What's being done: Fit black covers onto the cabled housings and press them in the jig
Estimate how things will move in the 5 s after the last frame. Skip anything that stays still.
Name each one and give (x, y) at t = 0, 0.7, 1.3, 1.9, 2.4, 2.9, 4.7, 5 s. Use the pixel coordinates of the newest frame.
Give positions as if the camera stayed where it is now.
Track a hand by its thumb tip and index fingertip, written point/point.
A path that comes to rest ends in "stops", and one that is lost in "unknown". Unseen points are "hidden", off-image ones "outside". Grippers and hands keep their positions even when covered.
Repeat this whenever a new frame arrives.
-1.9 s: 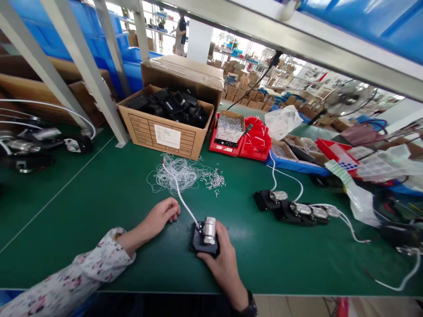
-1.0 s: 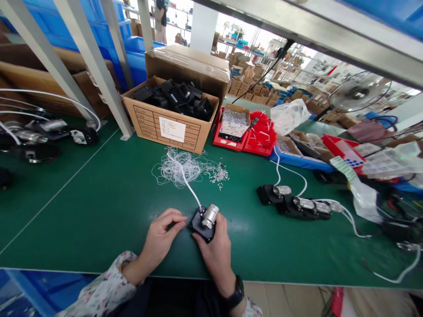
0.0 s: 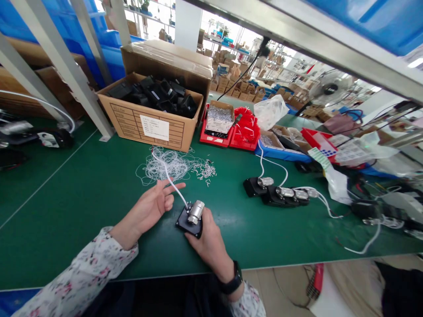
black covered housing with metal cylinder and white cable: (191, 218) (240, 204) (246, 217) (254, 232) (242, 222) (245, 178) stops
left hand: (167, 183)/(175, 180) (218, 180)/(221, 175) (177, 157)/(181, 152) (180, 156)/(177, 160) (195, 130)/(189, 145) (254, 172)/(253, 151) unknown
right hand: (192, 235)/(197, 207) (233, 213)/(247, 202) unknown

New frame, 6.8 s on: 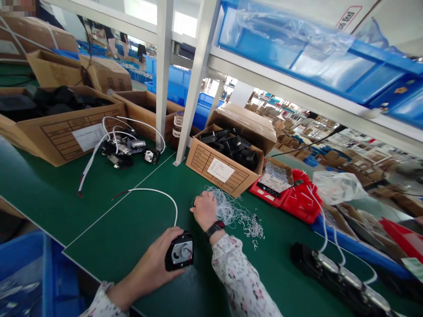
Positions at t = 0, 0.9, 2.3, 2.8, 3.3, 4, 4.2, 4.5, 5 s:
black housing with reflector and white cable: (180, 252) (179, 248) (215, 247) (208, 245) (215, 248) stops
thin translucent gasket ring: hidden (232, 216) (275, 259) (205, 274) (225, 253) (217, 249) stops
left hand: (179, 267)/(183, 234) (179, 263)/(180, 230) (219, 276)/(219, 234) (219, 270)/(219, 233) (220, 278)/(218, 231) (215, 269)/(211, 230) (214, 269)/(210, 234) (214, 268)/(209, 235) (214, 268)/(216, 233)
right hand: (194, 208)/(195, 207) (249, 212)/(247, 214) (285, 246)/(288, 254) (218, 255)/(219, 258) (232, 239)/(233, 241) (218, 230)/(214, 231) (218, 230)/(218, 235) (214, 228)/(218, 233) (220, 231)/(219, 236)

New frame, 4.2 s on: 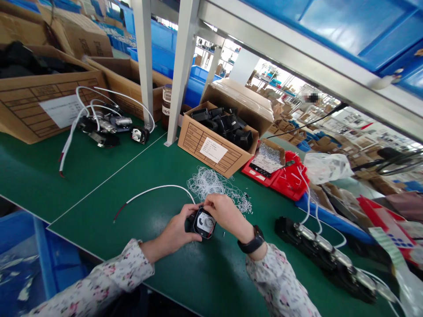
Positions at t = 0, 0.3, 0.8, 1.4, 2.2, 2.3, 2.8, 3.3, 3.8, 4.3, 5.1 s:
black square cover: hidden hidden hidden hidden hidden hidden hidden hidden hidden (262, 132) (253, 271)
left hand: (202, 240)/(199, 210) (202, 239)/(198, 211) (202, 239)/(205, 209) (200, 238)/(203, 210) (201, 236)/(206, 211) (203, 223)/(206, 207) (201, 215)/(206, 200) (200, 226)/(204, 198) (198, 222)/(203, 198) unknown
right hand: (207, 206)/(207, 210) (203, 204)/(207, 209) (209, 207)/(208, 211) (216, 208)/(210, 212) (218, 211)/(211, 218) (218, 213)/(209, 219) (219, 221)/(219, 206) (214, 234)/(219, 205) (244, 192)/(238, 189) (266, 134)/(261, 143) (253, 284)/(261, 249)

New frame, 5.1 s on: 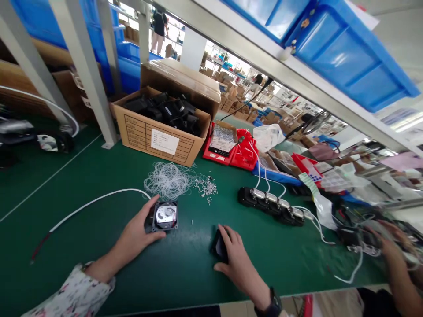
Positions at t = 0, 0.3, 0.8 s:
black housing with reflector and white cable: (165, 216) (164, 218) (158, 222)
black square cover: (220, 246) (199, 230) (166, 219)
right hand: (221, 257)/(224, 224) (194, 246)/(200, 211) (173, 222)/(179, 205)

